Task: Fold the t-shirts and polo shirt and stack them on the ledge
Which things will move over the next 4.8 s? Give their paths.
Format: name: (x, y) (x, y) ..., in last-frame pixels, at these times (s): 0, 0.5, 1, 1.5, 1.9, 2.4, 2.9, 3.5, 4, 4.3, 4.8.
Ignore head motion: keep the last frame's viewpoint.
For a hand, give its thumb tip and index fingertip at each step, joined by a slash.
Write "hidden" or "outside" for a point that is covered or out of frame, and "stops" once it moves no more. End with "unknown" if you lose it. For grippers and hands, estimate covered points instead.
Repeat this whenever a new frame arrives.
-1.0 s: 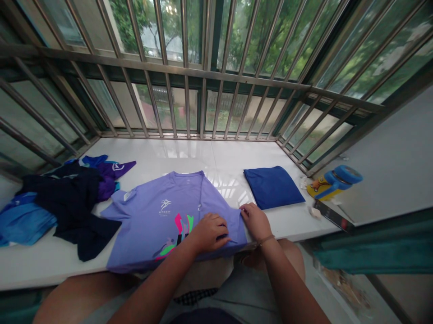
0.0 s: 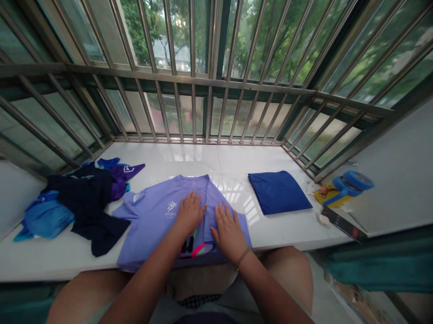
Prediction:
lavender printed t-shirt: (175, 221) (191, 223) (198, 219) (201, 220) (200, 220) (204, 217) stops
left hand: (205, 207)/(203, 197) (214, 200)/(210, 187) (153, 196)/(141, 199) (169, 207)/(169, 200) (161, 221)/(163, 211) (153, 210)/(160, 208) (151, 213)/(157, 213) (150, 214)/(155, 214) (186, 212)/(188, 205) (160, 203)/(170, 198) (196, 223)/(201, 212)
right hand: (213, 227)/(215, 209) (222, 217)/(224, 202) (224, 214)/(226, 200) (225, 213)/(227, 200) (209, 221)/(208, 214) (170, 230)/(171, 230) (195, 207)/(196, 208) (192, 221)/(193, 224) (185, 207)/(182, 208) (191, 191)/(186, 185) (196, 173)/(197, 175)

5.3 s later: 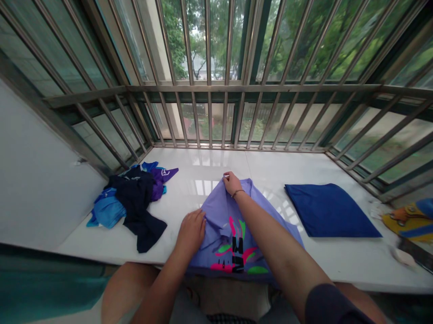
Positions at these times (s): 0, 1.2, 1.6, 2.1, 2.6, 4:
left hand: (204, 221)/(208, 214) (184, 215)/(187, 212) (208, 206)/(217, 201) (220, 193)/(222, 185) (223, 194)/(224, 185) (222, 179)/(219, 177)
right hand: (225, 179)/(224, 175) (209, 188)/(208, 185) (218, 231)/(213, 214) (226, 236)/(223, 233) (201, 247)/(202, 242) (249, 181)/(253, 180)

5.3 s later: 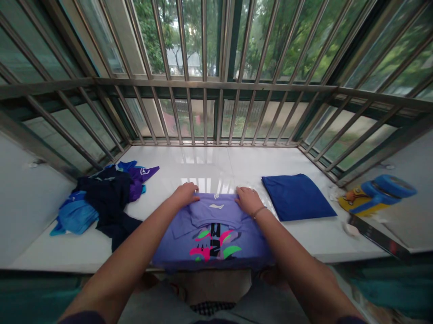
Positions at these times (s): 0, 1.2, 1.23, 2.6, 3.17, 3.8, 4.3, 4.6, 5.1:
lavender printed t-shirt: (214, 229) (211, 227) (211, 227) (212, 230) (214, 230) (215, 222) stops
left hand: (198, 198)/(198, 192) (179, 227)/(183, 223) (180, 225)/(184, 220) (172, 204)/(167, 209) (192, 206)/(191, 195) (192, 189)/(189, 180) stops
right hand: (237, 199)/(235, 191) (243, 237)/(238, 228) (244, 235)/(239, 225) (252, 240)/(248, 237) (241, 214)/(245, 201) (236, 191)/(240, 180) stops

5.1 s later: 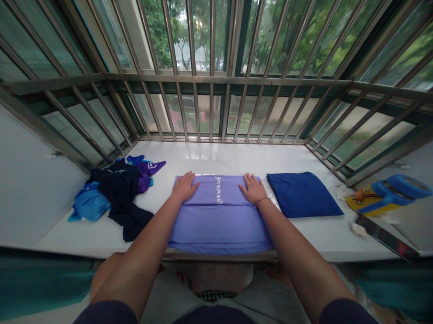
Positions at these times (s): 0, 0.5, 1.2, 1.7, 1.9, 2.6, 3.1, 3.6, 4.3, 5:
lavender printed t-shirt: (219, 215) (219, 215) (220, 215) (220, 212) (219, 205) (221, 219) (227, 220) (217, 220) (211, 224) (283, 191)
left hand: (197, 182)/(195, 174) (197, 182)/(195, 174) (198, 182)/(195, 174) (190, 178)/(190, 176) (185, 178)/(186, 176) (171, 234)/(178, 223) (169, 236)/(174, 228) (188, 221)/(196, 225) (189, 226)/(185, 217) (191, 225)/(191, 223)

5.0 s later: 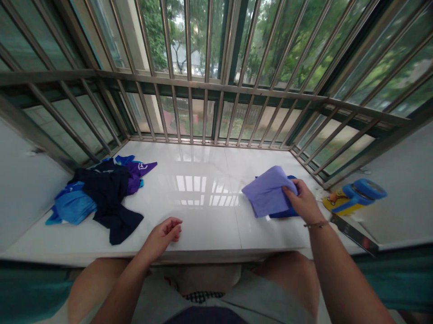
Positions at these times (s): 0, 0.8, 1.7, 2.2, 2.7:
lavender printed t-shirt: (269, 192) (286, 196) stops
dark navy polo shirt: (110, 198) (101, 195) (195, 266) (192, 267) (200, 308)
left hand: (182, 226)/(181, 224) (132, 215)/(122, 217) (198, 244)/(203, 239) (185, 219)/(183, 215) (162, 279)/(165, 289)
right hand: (283, 186)/(285, 185) (234, 252)/(236, 234) (210, 249)/(212, 248) (210, 252)/(217, 258) (218, 298)/(229, 299)

